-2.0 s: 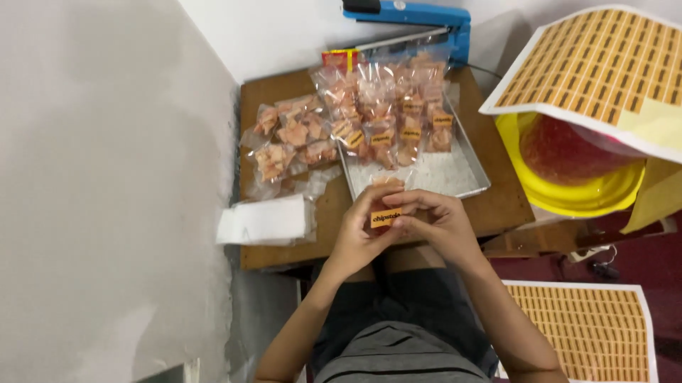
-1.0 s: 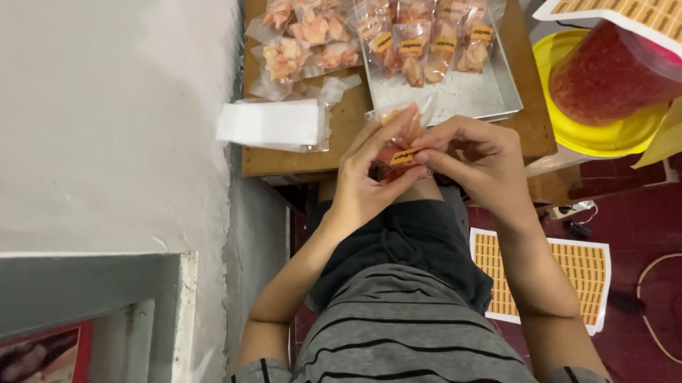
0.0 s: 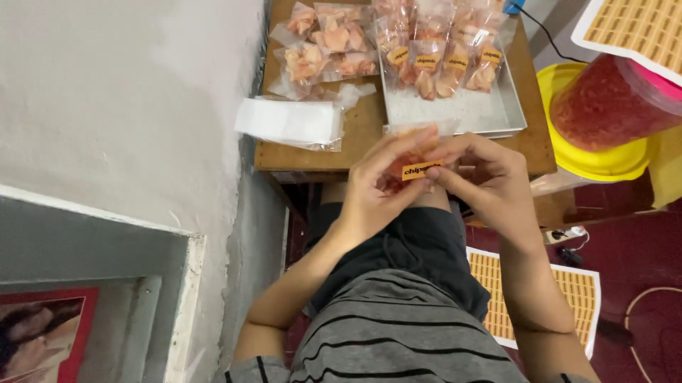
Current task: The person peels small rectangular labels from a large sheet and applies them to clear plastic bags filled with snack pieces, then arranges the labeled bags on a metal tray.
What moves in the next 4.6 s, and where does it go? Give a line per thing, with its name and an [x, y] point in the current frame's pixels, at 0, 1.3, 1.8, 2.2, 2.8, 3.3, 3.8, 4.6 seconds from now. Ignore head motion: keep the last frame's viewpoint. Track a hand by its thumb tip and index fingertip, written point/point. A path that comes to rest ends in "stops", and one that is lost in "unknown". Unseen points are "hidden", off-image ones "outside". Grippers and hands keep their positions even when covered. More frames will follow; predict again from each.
clear bag of snack chips: [416, 162] [436, 152] [438, 153] [439, 133] [475, 74] [491, 54] [489, 44] [495, 30]
small orange label: [420, 170] [440, 154] [433, 158] [437, 130] [476, 77] [490, 57] [485, 55] hidden
labeled bag of snack chips: [426, 67] [426, 67] [426, 67] [426, 67] [426, 67] [425, 55] [427, 44] [425, 42]
labeled bag of snack chips: [455, 66] [455, 66] [455, 66] [455, 66] [455, 66] [455, 66] [455, 48] [455, 39]
left hand: [443, 178]/[437, 129] [444, 156]/[450, 121] [444, 160]/[449, 137] [442, 129]/[454, 100] [479, 74]/[466, 35] [444, 95]/[473, 66] [446, 69]/[467, 51] [438, 63]/[466, 45]
right hand: [422, 174]/[426, 158] [446, 158]/[459, 128] [448, 159]/[460, 138] [450, 128]/[465, 135] [467, 96]/[486, 67] [484, 74]/[510, 36] [478, 73]/[491, 28] [479, 66]/[473, 29]

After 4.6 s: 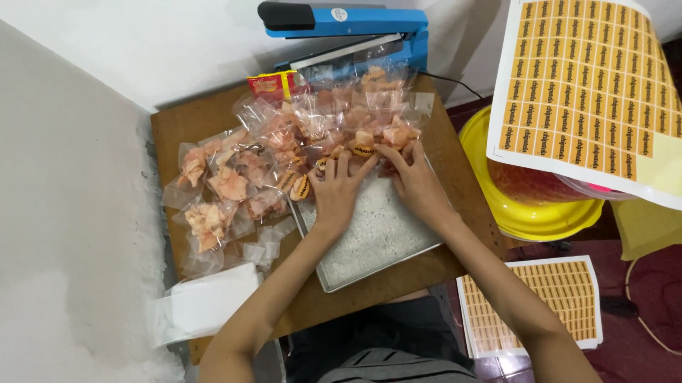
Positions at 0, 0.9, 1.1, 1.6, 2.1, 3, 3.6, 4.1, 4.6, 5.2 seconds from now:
clear bag of snack chips: [400, 136] [401, 144] [400, 140] [393, 170] stops
labeled bag of snack chips: [330, 163] [336, 187] [338, 185] [341, 199] stops
labeled bag of snack chips: [362, 147] [371, 171] [371, 170] [368, 184] stops
left hand: [353, 173]/[376, 155] [359, 203]/[377, 184] [363, 200]/[376, 187] [514, 175]/[540, 157] [640, 142]/[662, 126] [668, 260]/outside outside [644, 151]/outside [646, 119]/outside [675, 166]/outside
right hand: [396, 177]/[376, 146] [399, 192]/[381, 159] [396, 189]/[380, 156] [550, 147]/[580, 123] [619, 178]/[655, 157] [668, 284]/[656, 243] outside [659, 255]/[672, 240] [643, 200]/[650, 198] outside

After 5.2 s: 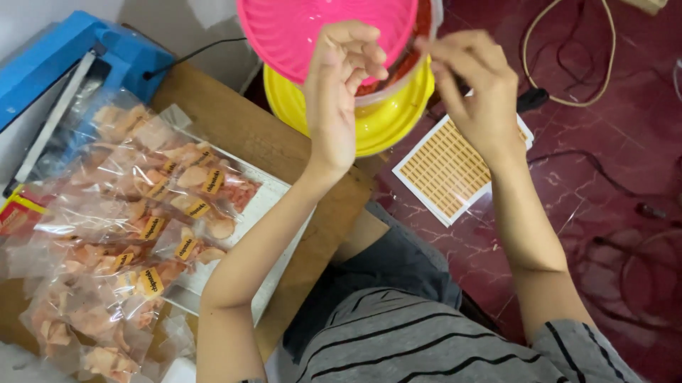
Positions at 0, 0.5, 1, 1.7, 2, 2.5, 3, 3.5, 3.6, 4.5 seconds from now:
full sheet of orange labels: [460, 162] [460, 162] [460, 162] [473, 145] [470, 146] [470, 153] [475, 147] [478, 148] [466, 156] [483, 152]
left hand: [344, 57]/[377, 44] [550, 180]/[588, 172] [470, 143]/[477, 143] [426, 163]/[421, 160] [426, 165]/[424, 156] [429, 154]/[418, 138] [435, 148]/[432, 146] [427, 167]/[421, 163] [426, 168]/[420, 165] [436, 171]/[429, 169]
right hand: [436, 64]/[423, 47] [499, 196]/[477, 158] [487, 165]/[491, 154] [448, 186]/[463, 173] [455, 184]/[471, 163] [457, 189]/[474, 164] [460, 185]/[474, 159] [457, 182]/[473, 159] [457, 182]/[472, 159] [462, 186]/[477, 159]

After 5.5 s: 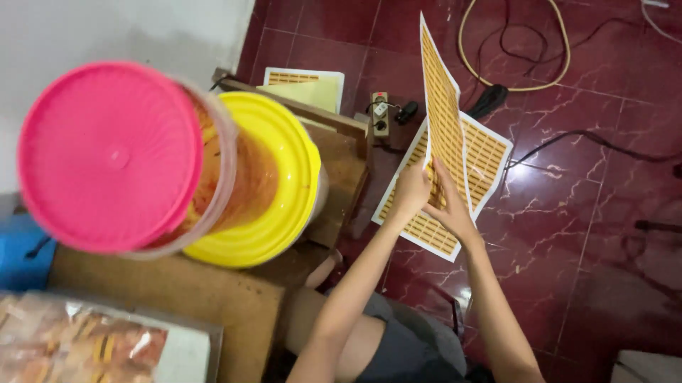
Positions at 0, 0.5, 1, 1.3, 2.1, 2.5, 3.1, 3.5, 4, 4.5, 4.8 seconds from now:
full sheet of orange labels: [444, 122] [444, 87] [426, 84] [285, 74] [207, 142] [206, 157] [151, 174] stops
left hand: [427, 176]/[429, 160] [427, 223]/[434, 195] [293, 284]/[306, 237] outside [100, 345]/[102, 298] [115, 356]/[138, 310] [82, 357]/[114, 322] outside outside outside outside
right hand: [414, 206]/[432, 160] [395, 248]/[421, 205] [347, 276]/[311, 268] [185, 336]/outside [201, 328]/[98, 347] outside/[100, 372] outside outside outside outside outside

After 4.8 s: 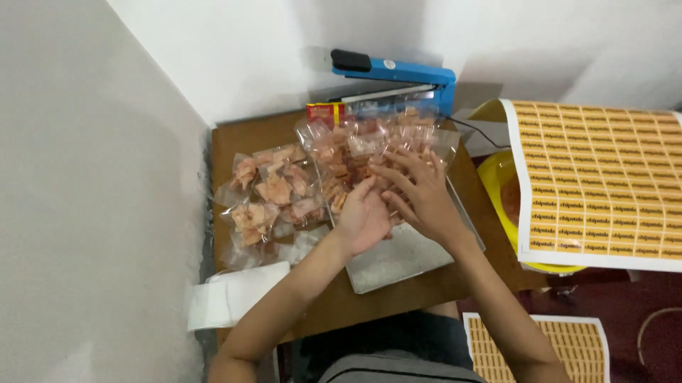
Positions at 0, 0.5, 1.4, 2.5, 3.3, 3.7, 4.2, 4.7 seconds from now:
clear bag of snack chips: [254, 220] [254, 220] [254, 220] [244, 232] [236, 227] [263, 229] [367, 220] [422, 218]
left hand: [375, 171]/[392, 176] [372, 182]/[397, 183] [308, 247]/[319, 225] [262, 246]/[231, 217] [245, 246]/[222, 224] [262, 251]/[245, 222] [359, 241]/[355, 205] [414, 222]/[406, 199]
right hand: [380, 194]/[373, 169] [359, 187]/[345, 169] [333, 242]/[317, 225] [264, 237]/[248, 226] [251, 242]/[235, 227] [273, 242]/[256, 219] [364, 236]/[359, 207] [421, 236]/[426, 206]

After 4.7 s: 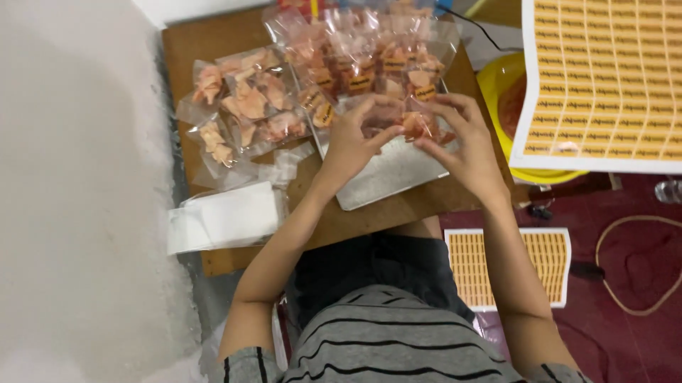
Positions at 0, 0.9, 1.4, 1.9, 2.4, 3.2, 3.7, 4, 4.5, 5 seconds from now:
clear bag of snack chips: [416, 124] [414, 129] [414, 123] [408, 134] [411, 149] stops
labeled bag of snack chips: [359, 123] [359, 123] [359, 123] [356, 121] [357, 110] [354, 101] [356, 103] [356, 96] [361, 99] [370, 109]
labeled bag of snack chips: [393, 89] [393, 89] [393, 89] [393, 89] [386, 97] [382, 81] [386, 86] [386, 85] [390, 99] [390, 99]
left hand: [407, 126]/[398, 100] [360, 91]/[369, 91] [407, 148]/[402, 122] [371, 154]/[367, 116] [360, 139]/[363, 120] [357, 117]/[359, 103] [357, 121]/[356, 115] [355, 124]/[355, 119] [387, 122]/[388, 114] [484, 147]/[490, 128]
right hand: [414, 142]/[421, 107] [420, 124]/[420, 119] [424, 117]/[423, 108] [407, 122]/[418, 89] [389, 126]/[366, 96] [388, 107]/[363, 74] [385, 119]/[376, 97] [384, 126]/[375, 102] [405, 141]/[399, 107] [525, 185]/[542, 156]

